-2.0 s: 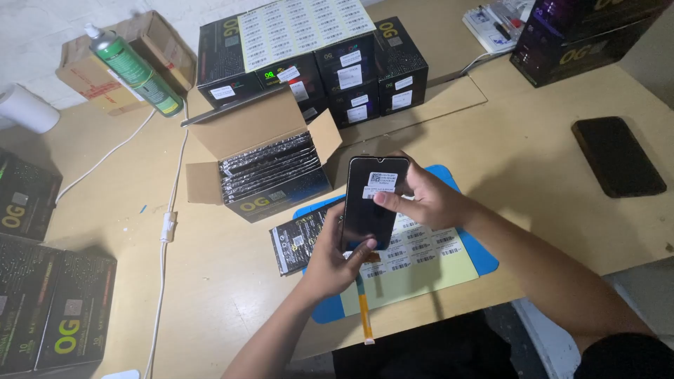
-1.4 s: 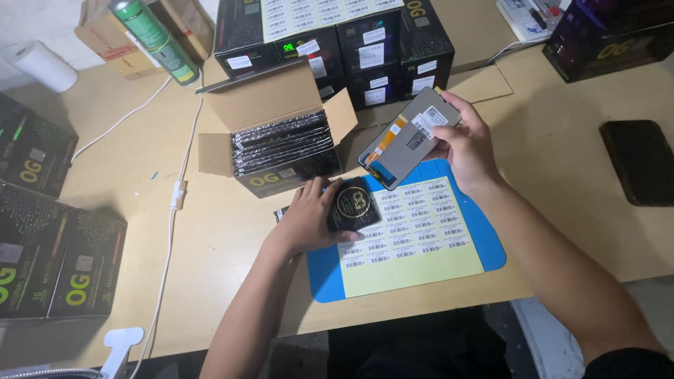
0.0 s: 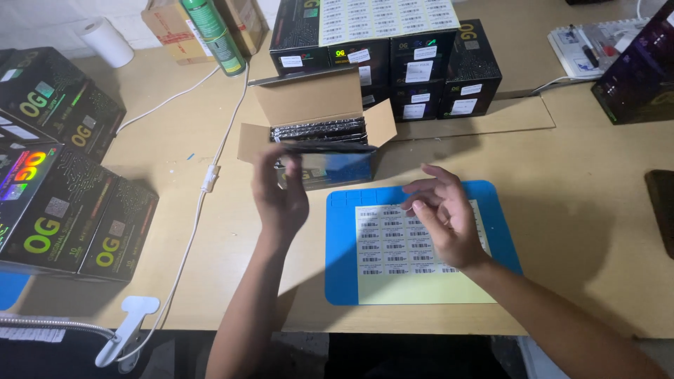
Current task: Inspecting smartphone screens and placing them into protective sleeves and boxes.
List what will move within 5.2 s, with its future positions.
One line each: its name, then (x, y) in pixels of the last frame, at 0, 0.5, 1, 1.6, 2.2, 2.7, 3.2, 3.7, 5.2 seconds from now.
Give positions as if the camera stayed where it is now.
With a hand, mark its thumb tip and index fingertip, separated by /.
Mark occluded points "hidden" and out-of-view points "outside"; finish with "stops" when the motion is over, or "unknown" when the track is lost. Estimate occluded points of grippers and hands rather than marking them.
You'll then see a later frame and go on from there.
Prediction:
black protective sleeve: (321, 160) (330, 138) hidden hidden hidden hidden hidden hidden hidden
black OG cardboard box: (319, 140) (319, 140) (319, 140) (385, 189) (393, 196) (394, 196) (397, 194) (395, 193) (391, 198)
left hand: (290, 160)/(290, 147) (313, 137)/(322, 131) (336, 184)/(338, 144) (402, 218)/(414, 202) (285, 173)/(282, 139) (337, 169)/(310, 143) (412, 242)/(406, 218) (292, 179)/(297, 162) (368, 220)/(373, 201)
right hand: (418, 204)/(423, 165) (403, 210)/(398, 190) (395, 219)/(388, 201) (454, 154)/(445, 141) (427, 175)/(427, 151) (447, 158)/(424, 148) (437, 166)/(427, 162) (430, 172)/(425, 167) (418, 225)/(418, 220)

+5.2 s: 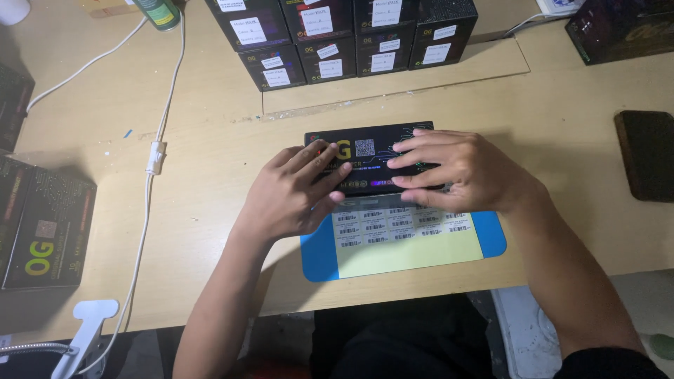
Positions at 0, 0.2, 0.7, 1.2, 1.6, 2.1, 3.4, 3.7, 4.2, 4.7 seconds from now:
black OG cardboard box: (369, 168) (369, 166) (368, 168) (370, 172) (368, 174) (387, 178) outside outside outside outside
black smartphone in a case: (647, 156) (647, 156) (647, 156) (656, 144) (621, 171) (625, 189) stops
left hand: (344, 193)/(348, 171) (346, 207)/(355, 171) (341, 218)/(317, 135) (343, 224)/(329, 157) (341, 225)/(325, 158) (358, 230)/(341, 172) (419, 229)/(422, 200) (411, 221)/(415, 191) (360, 192)/(359, 174) (364, 192)/(359, 174)
right hand: (400, 195)/(400, 189) (405, 204)/(402, 190) (421, 221)/(400, 187) (627, 157)/outside (603, 191)/(660, 163) (432, 258)/(440, 204) outside outside (425, 178)/(405, 142) (452, 235)/(433, 219)

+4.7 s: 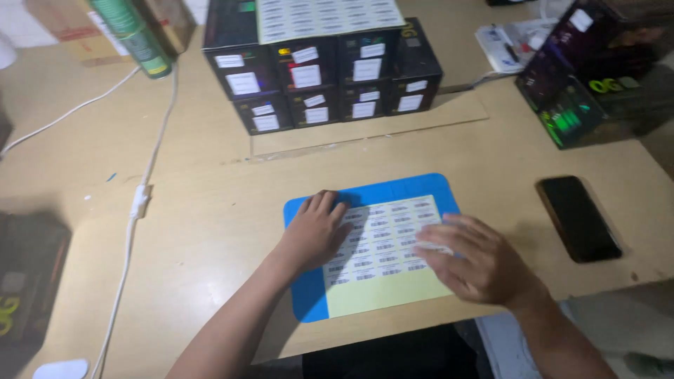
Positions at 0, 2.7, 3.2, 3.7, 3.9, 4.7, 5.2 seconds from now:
black OG cardboard box: (414, 68) (414, 68) (414, 68) (414, 68) (414, 68) (414, 50) (479, 82)
right hand: (437, 263)/(419, 248) outside unknown

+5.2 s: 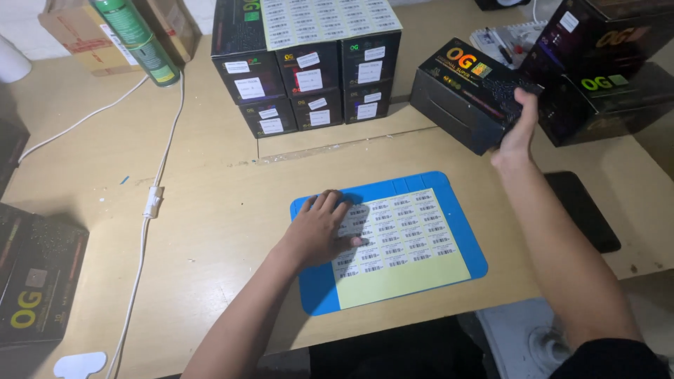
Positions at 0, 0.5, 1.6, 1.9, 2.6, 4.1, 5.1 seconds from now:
black OG cardboard box: (474, 95) (410, 189) (371, 197) (373, 196) (367, 198) (376, 196) (377, 194)
left hand: (358, 240)/(350, 211) (352, 237)/(338, 158) (402, 247)/(377, 216) (405, 246)/(375, 220) (404, 232)/(375, 232) (342, 206)/(326, 202) (325, 187)/(310, 212)
right hand: (516, 80)/(501, 87) (460, 228)/(458, 156) (387, 216)/(363, 172) (387, 211)/(374, 182) (385, 207)/(381, 191) (395, 157)/(393, 127) (444, 166)/(449, 174)

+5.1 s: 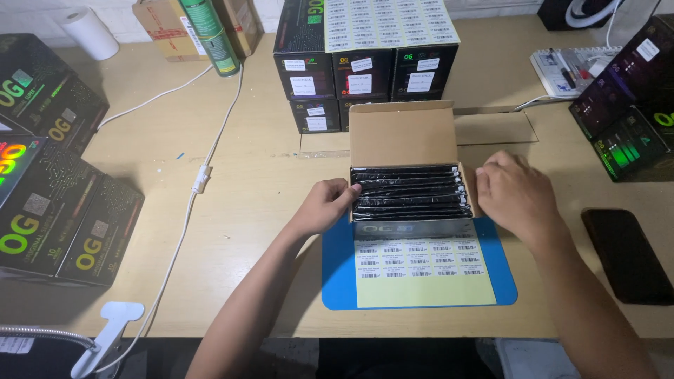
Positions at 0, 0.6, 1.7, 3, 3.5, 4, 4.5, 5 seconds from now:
black OG cardboard box: (410, 198) (411, 200) (412, 198) (471, 146) (438, 170) (431, 173) (423, 173) (420, 168)
stack of screens in black sleeves: (409, 192) (387, 193) (410, 191) hidden hidden hidden hidden (441, 213)
left hand: (359, 184)/(341, 206) (356, 187)/(347, 208) (355, 181)/(366, 168) (328, 181)/(337, 173) (381, 216)/(383, 182) (409, 238)/(367, 168) (389, 229)/(355, 166) (378, 223)/(342, 166)
right hand: (483, 180)/(487, 189) (385, 246)/(382, 156) (470, 149)/(440, 160) (493, 165)/(477, 112) (493, 176)/(455, 158) (479, 195)/(437, 171) (475, 199)/(444, 166) (479, 196)/(443, 168)

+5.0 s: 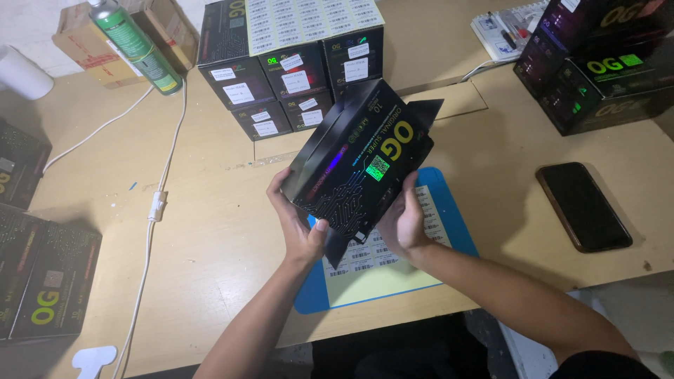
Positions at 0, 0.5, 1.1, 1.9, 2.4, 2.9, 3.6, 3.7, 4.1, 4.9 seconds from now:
black OG cardboard box: (356, 160) (346, 154) (268, 129) (294, 166) (302, 179) (225, 147) (227, 158) stops
stack of screens in black sleeves: (388, 200) (389, 192) (376, 167) (444, 119) (445, 117) (437, 122) (385, 149) (381, 155) (357, 188) (362, 192)
left hand: (323, 222)/(282, 171) (320, 216)/(278, 171) (252, 214)/(247, 179) (338, 257)/(343, 249) (302, 233)/(294, 209) (266, 183)/(258, 183) (275, 179)/(258, 149) (291, 185)/(269, 149) (365, 243)/(318, 160) (357, 250)/(333, 180)
right hand: (418, 177)/(384, 155) (408, 168)/(369, 158) (410, 166)/(382, 160) (475, 118)/(435, 83) (491, 106)/(460, 92) (476, 106)/(449, 97) (411, 134)/(392, 135) (403, 141)/(384, 142) (372, 194)/(372, 148) (378, 232)/(366, 178)

